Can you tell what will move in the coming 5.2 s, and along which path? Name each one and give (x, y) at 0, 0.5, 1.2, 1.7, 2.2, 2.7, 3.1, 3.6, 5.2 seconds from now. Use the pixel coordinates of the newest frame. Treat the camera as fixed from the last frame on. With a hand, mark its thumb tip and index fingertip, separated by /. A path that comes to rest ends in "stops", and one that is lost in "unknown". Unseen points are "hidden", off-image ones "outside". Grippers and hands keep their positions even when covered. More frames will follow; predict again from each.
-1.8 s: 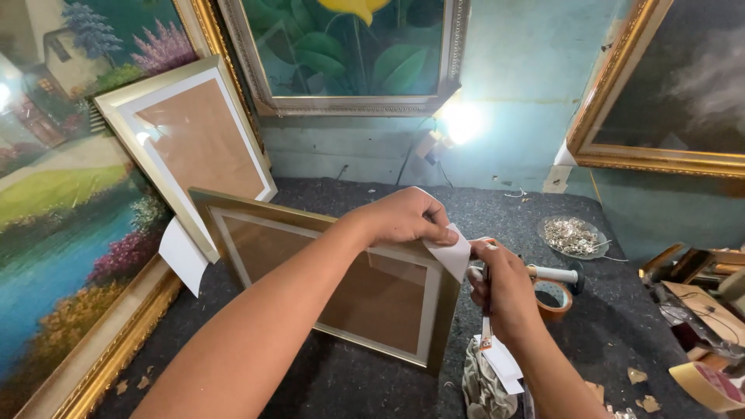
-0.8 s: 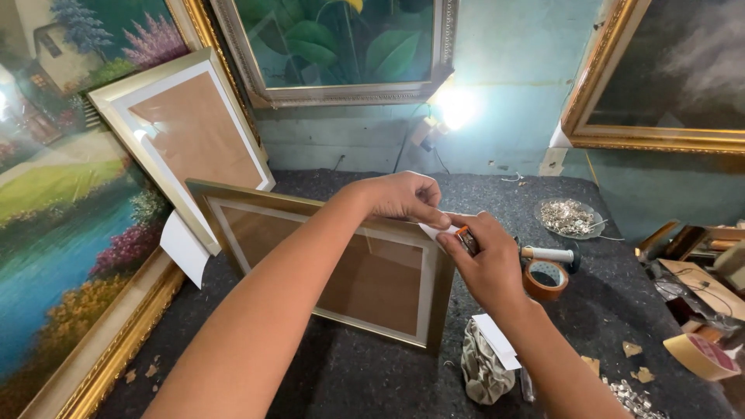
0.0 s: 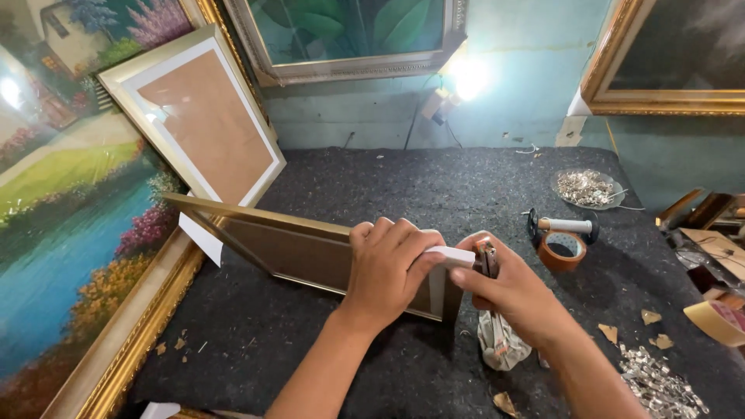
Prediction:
gold picture frame with white mat: (319, 258) (286, 295) (284, 346) (282, 348) (283, 348) (281, 347) (280, 348) (279, 347) (431, 218)
orange and metal stapler: (491, 285) (513, 345) (453, 413) (462, 395) (456, 384) (436, 405) (427, 408) (430, 401) hidden
white paper corner piece: (452, 256) (439, 338) outside outside outside outside outside outside hidden
left hand: (441, 254)/(442, 246) (428, 348)/(425, 327) outside/(409, 411) outside/(410, 412) outside/(411, 409) outside/(399, 413) outside/(397, 414) outside/(408, 386) (405, 119)/(378, 102)
right hand: (450, 269)/(460, 263) (498, 276)/(492, 312) outside/(414, 385) outside/(414, 392) (467, 416)/(430, 384) outside/(402, 386) outside/(397, 394) outside/(413, 398) unknown

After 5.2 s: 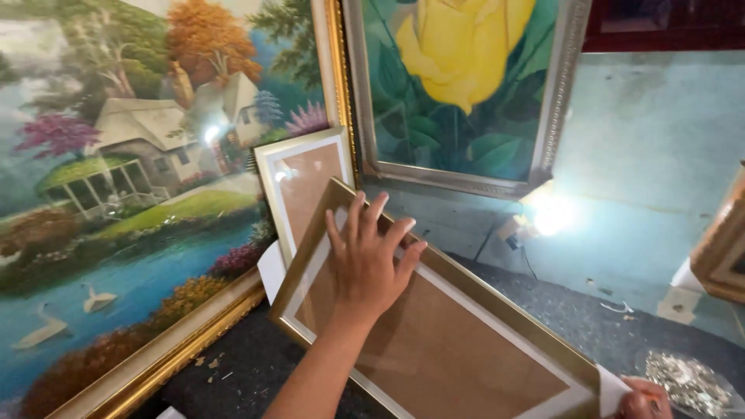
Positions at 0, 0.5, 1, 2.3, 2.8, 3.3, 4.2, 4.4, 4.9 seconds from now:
gold picture frame with white mat: (425, 338) (426, 309) (403, 263) (406, 233) (407, 234) (399, 243) (364, 252) (363, 251) (370, 249)
orange and metal stapler: hidden hidden hidden outside outside outside (508, 284) (507, 286) (518, 286)
white paper corner piece: hidden hidden (508, 346) (438, 313) (452, 321) (460, 323) (430, 315) stops
white paper corner piece: hidden hidden hidden outside outside (571, 411) (466, 253) (470, 252) (481, 240)
left hand: (425, 244)/(410, 224) (415, 208)/(377, 186) (425, 194)/(391, 182) (465, 201)/(443, 183) (461, 208)/(438, 191) (465, 223)/(448, 197) (446, 259)/(455, 236) (452, 253)/(454, 237) (469, 238)/(457, 231)

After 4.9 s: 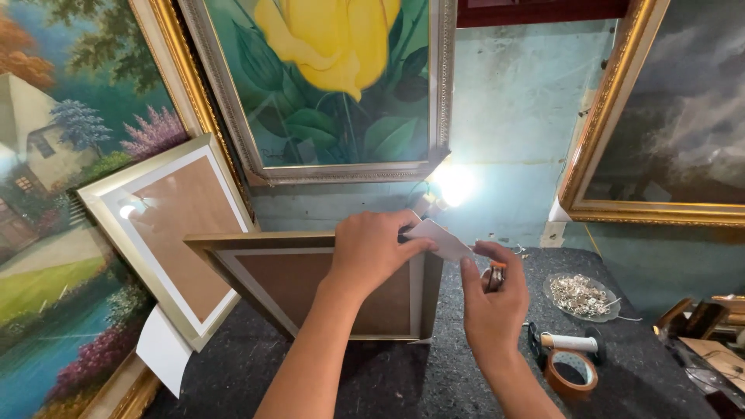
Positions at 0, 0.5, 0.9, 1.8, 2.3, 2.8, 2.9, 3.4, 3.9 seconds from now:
gold picture frame with white mat: (324, 289) (323, 286) (317, 296) (316, 403) outside outside outside outside (344, 346)
orange and metal stapler: (495, 278) (441, 293) (465, 277) (528, 412) outside outside outside (513, 401) (524, 334)
white paper corner piece: (424, 341) (423, 342) (422, 343) (434, 375) (442, 395) (439, 395) (439, 395) outside outside
white paper corner piece: (442, 240) (431, 233) (430, 252) outside outside outside outside outside (463, 315)
left hand: (437, 244)/(418, 237) (440, 239)/(411, 240) (442, 259)/(423, 241) outside/(452, 413) outside outside outside outside (461, 311)/(453, 314)
right hand: (465, 264)/(472, 251) (427, 289)/(451, 240) (439, 268)/(441, 258) (504, 382)/(514, 405) outside outside outside (498, 400)/outside (492, 310)/(473, 302)

